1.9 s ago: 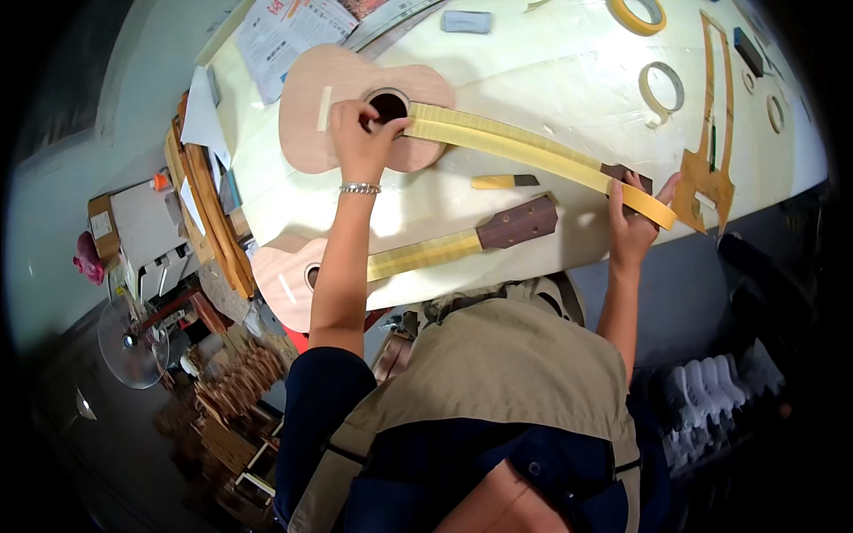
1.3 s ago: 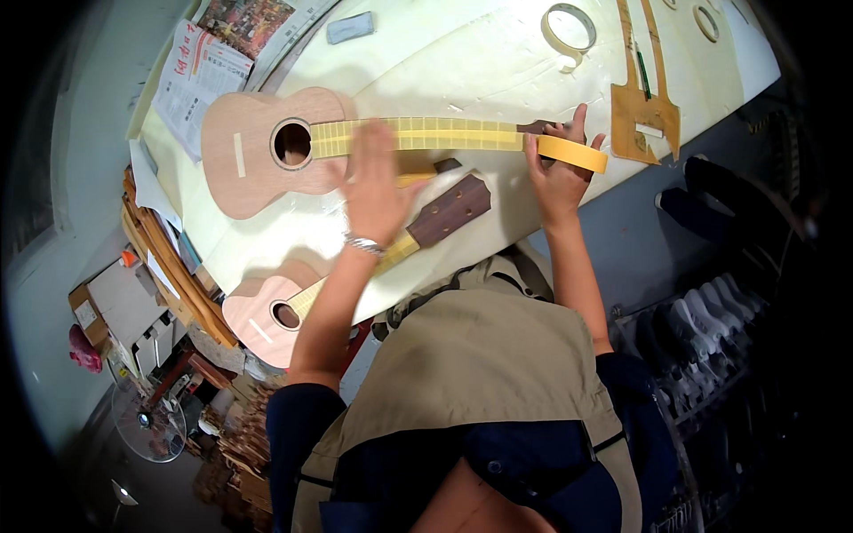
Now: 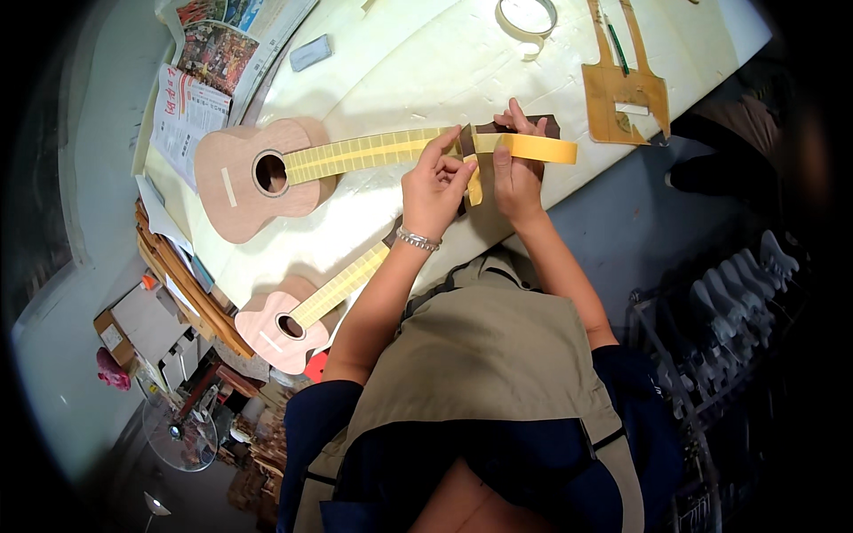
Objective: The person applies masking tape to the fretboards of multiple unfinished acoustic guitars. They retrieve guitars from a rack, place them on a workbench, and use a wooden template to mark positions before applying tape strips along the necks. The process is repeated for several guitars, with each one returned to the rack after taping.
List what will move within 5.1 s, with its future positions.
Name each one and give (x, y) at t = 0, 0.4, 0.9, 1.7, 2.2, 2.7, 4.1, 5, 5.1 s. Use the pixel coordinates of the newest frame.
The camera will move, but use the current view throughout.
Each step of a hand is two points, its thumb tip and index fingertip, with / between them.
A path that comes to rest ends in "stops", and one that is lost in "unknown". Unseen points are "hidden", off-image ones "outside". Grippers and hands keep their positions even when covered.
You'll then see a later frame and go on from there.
unfinished guitar with taped fretboard: (293, 168) (293, 168) (293, 168) (179, 270) (254, 368) (307, 408) (422, 515) (437, 518) (436, 521)
unfinished guitar with taped fretboard: (307, 314) (307, 314) (307, 314) (313, 382) (288, 450) (312, 372) (391, 516) (420, 514) (417, 524)
yellow masking tape roll: (542, 149) (542, 151) (429, 35) (436, 83) stops
yellow-handled blade: (472, 165) (472, 162) (390, 187) (371, 208) stops
left hand: (473, 165)/(456, 132) (473, 159)/(459, 124) (381, 192)/(379, 179) (142, 243)/(129, 221) (173, 374)/(139, 349) (249, 458)/(183, 402) (525, 481)/(542, 476) (549, 444)/(558, 438) (547, 443)/(555, 433)
right hand: (493, 144)/(515, 102) (491, 144)/(510, 104) (432, 66)/(412, 45) (415, 327)/(407, 299) (190, 453)/(174, 434) (254, 379)/(246, 342) outside (434, 532)/outside (446, 500)/(441, 518)

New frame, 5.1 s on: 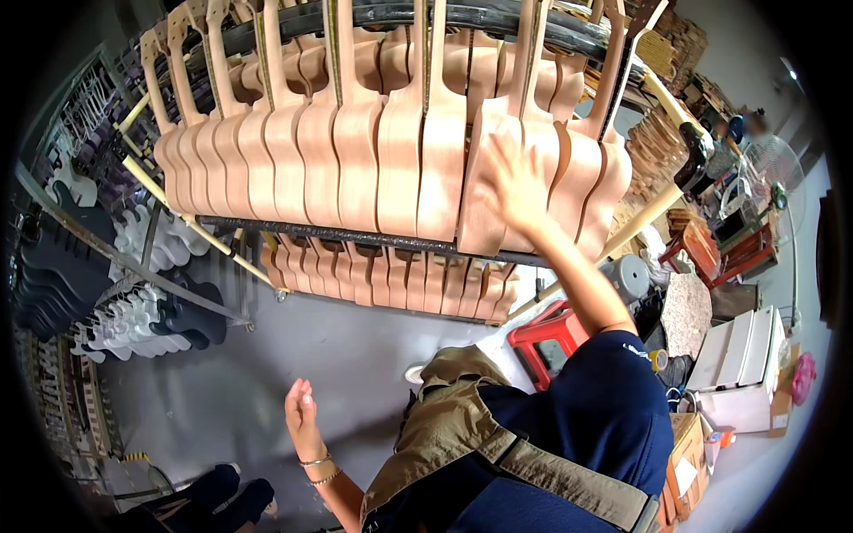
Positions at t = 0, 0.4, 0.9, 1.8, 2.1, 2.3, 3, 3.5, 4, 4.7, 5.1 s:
unfinished wooden guitar: (581, 153) (580, 167) (491, 272) (258, 482) outside outside outside outside stops
unfinished wooden guitar: (613, 160) (624, 165) (536, 259) (267, 461) (257, 517) (247, 531) outside outside stops
left hand: (304, 394)/(299, 382) (321, 386)/(317, 373) (366, 375)/(361, 363) (314, 468)/(279, 476) (321, 518)/outside outside outside outside outside outside outside
right hand: (474, 191)/(486, 141) (589, 105)/(630, 100) (497, 158)/(508, 150) (233, 459)/(227, 446) outside/(230, 529) outside/(228, 531) outside outside outside outside outside

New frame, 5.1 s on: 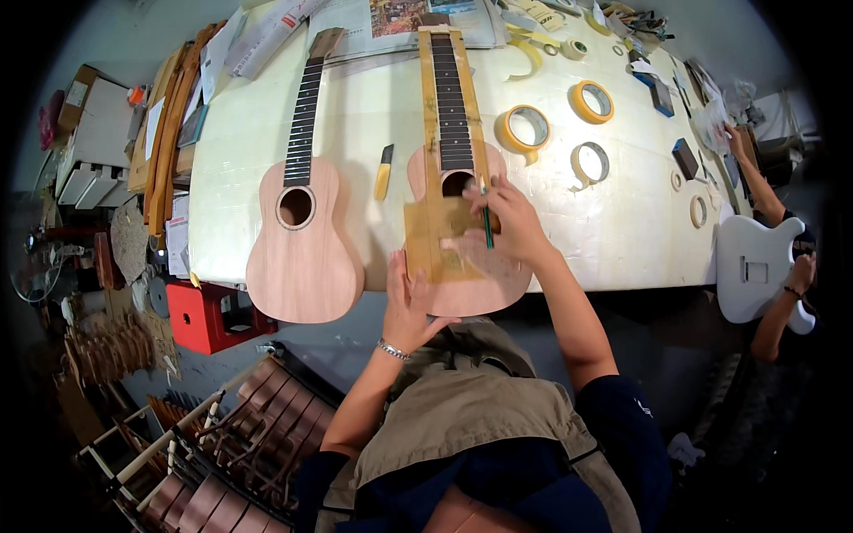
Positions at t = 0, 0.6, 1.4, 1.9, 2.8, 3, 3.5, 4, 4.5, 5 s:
wooden marking template: (450, 209) (455, 223) (419, 228) (257, 208) (273, 237) (276, 236) (278, 236) (455, 234) (615, 229) (613, 230)
green pencil: (486, 219) (474, 275) (535, 230) (359, 199) (299, 277) (284, 282) (304, 272) (549, 276) (637, 235) (623, 211)
left hand: (457, 320)/(423, 264) (459, 319)/(439, 266) (365, 316)/(327, 262) (305, 324)/(264, 263) (307, 324)/(286, 271) (306, 325)/(287, 273) (308, 324)/(287, 272) (281, 313)/(248, 258) (377, 295)/(336, 241) (421, 281)/(405, 247)
right hand: (473, 231)/(480, 209) (458, 267)/(463, 262) (519, 215)/(535, 233) (355, 208)/(363, 199) (313, 272)/(308, 264) (299, 275)/(295, 271) (327, 248)/(326, 247) (534, 253)/(548, 277) (622, 239)/(623, 234) (585, 161)/(580, 161)

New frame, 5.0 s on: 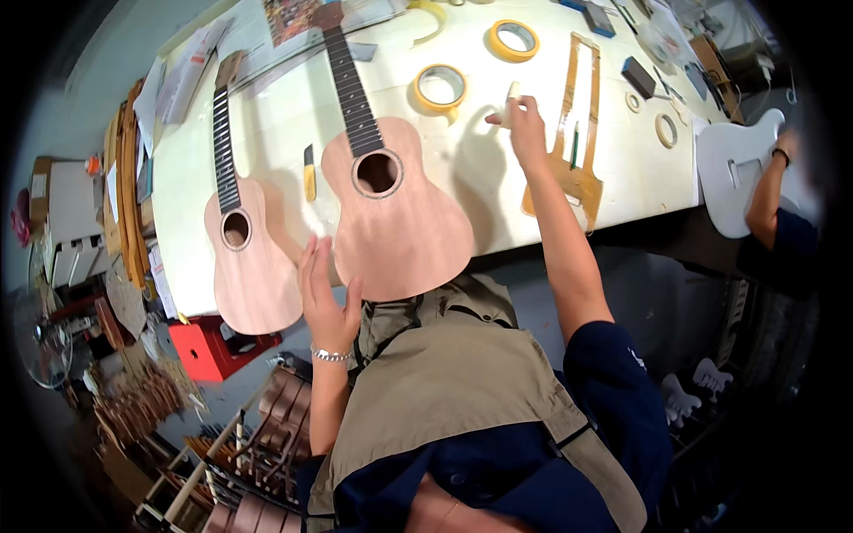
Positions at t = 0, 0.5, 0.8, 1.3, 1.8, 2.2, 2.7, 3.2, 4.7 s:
cream masking tape roll: (512, 104) (475, 199) (504, 224) (489, 213) (490, 216) (481, 211) (477, 212) (414, 245) (331, 265)
yellow-handled blade: (309, 173) (309, 173) (309, 173) (309, 173) (309, 173) (291, 159) (423, 261) (222, 242) hidden
left hand: (354, 272)/(327, 245) (433, 238)/(427, 238) (386, 264)/(376, 267) (383, 244)/(371, 248) (355, 253)/(341, 229) (298, 163)/(288, 159) (416, 236)/(409, 241) (216, 225)/(218, 221) (258, 292)/(244, 282)
right hand: (511, 104)/(508, 105) (452, 233)/(462, 193) (470, 227)/(463, 200) (456, 211)/(442, 186) (458, 212)/(442, 191) (449, 214)/(436, 198) (449, 216)/(438, 200) (373, 258)/(389, 227) (311, 259)/(288, 239)

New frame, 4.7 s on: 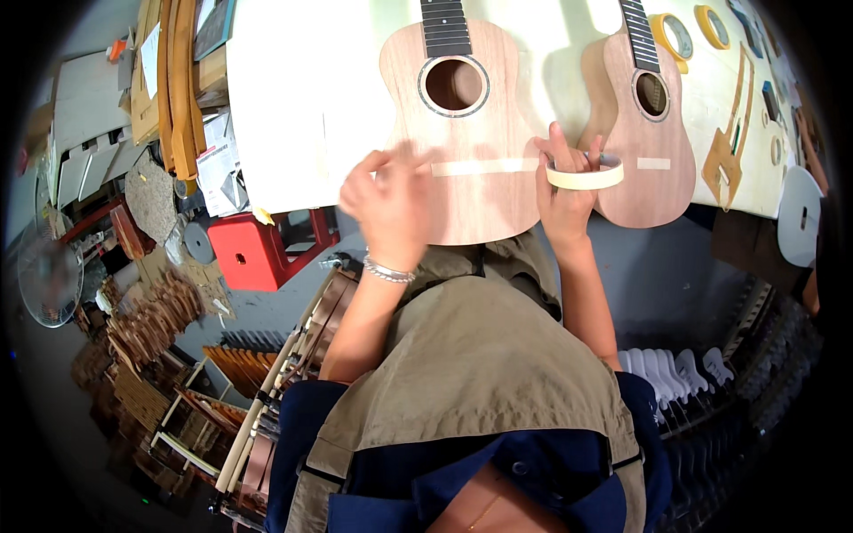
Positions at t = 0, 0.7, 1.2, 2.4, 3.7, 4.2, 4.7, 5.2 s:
unfinished wooden guitar: (452, 80) (452, 80) (452, 80) (396, 115) (371, 138) stops
unfinished wooden guitar: (648, 83) (648, 83) (648, 83) outside outside stops
yellow masking tape roll: (672, 37) (672, 37) (672, 37) (672, 37) (671, 177) (651, 164) (649, 164) (636, 164)
cream masking tape roll: (584, 172) (586, 168) (554, 260) (725, 96) stops
yellow-handled blade: hidden (404, 163) (479, 187) (348, 35) stops
left hand: (441, 181)/(427, 163) (400, 149)/(391, 140) (477, 176)/(465, 178) (363, 162)/(384, 96) (378, 151)/(372, 148) (353, 135)/(299, 114) (379, 155)/(352, 114) (465, 72)/(448, 42)
right hand: (546, 156)/(551, 123) (545, 158)/(543, 122) (501, 238)/(495, 223) (668, 50)/(672, 29) (695, 180)/(690, 147) (627, 150)/(675, 133) (620, 148)/(670, 135) (602, 138)/(638, 122)

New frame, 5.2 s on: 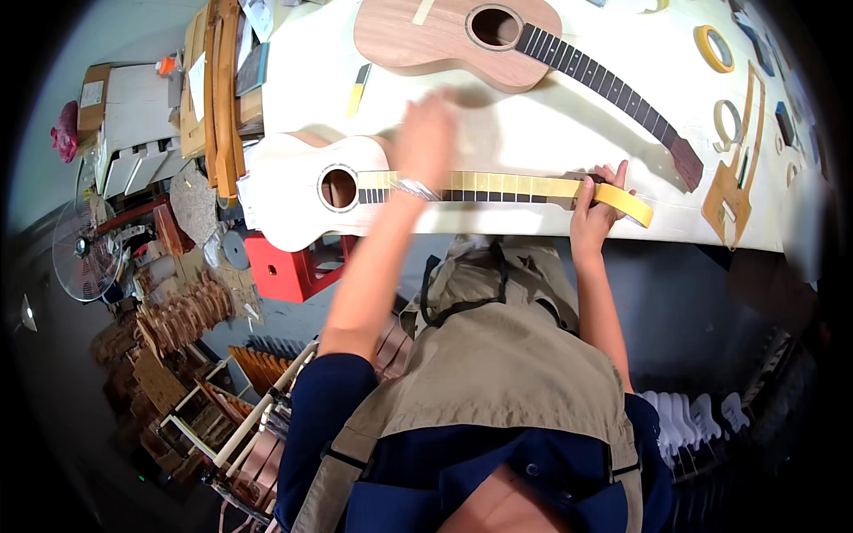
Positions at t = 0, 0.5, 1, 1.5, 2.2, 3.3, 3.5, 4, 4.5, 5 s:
yellow masking tape roll: (622, 204) (621, 196) (618, 195) (626, 223) (646, 194) (622, 184) (620, 185) (616, 185) (614, 185) (678, 189)
yellow-handled blade: (359, 91) (422, 141) (531, 199) (523, 204) (505, 211) (505, 211) (505, 211) (506, 208) (534, 194) (574, 140)
left hand: (455, 123)/(441, 96) (421, 144)/(411, 146) (535, 202)/(523, 164) (518, 207)/(522, 184) (365, 197)/(359, 193) (406, 219)/(360, 179) (457, 222)/(414, 173) (504, 215)/(497, 204) (535, 189)/(523, 158) (568, 155)/(568, 125)
right hand: (588, 180)/(624, 161) (580, 175)/(609, 153) (578, 176)/(600, 153) (578, 219)/(600, 187) (658, 194)/(662, 162) (587, 176)/(650, 155) (583, 176)/(639, 153) (579, 172)/(625, 147) (578, 173)/(608, 147) (654, 180)/(677, 170)

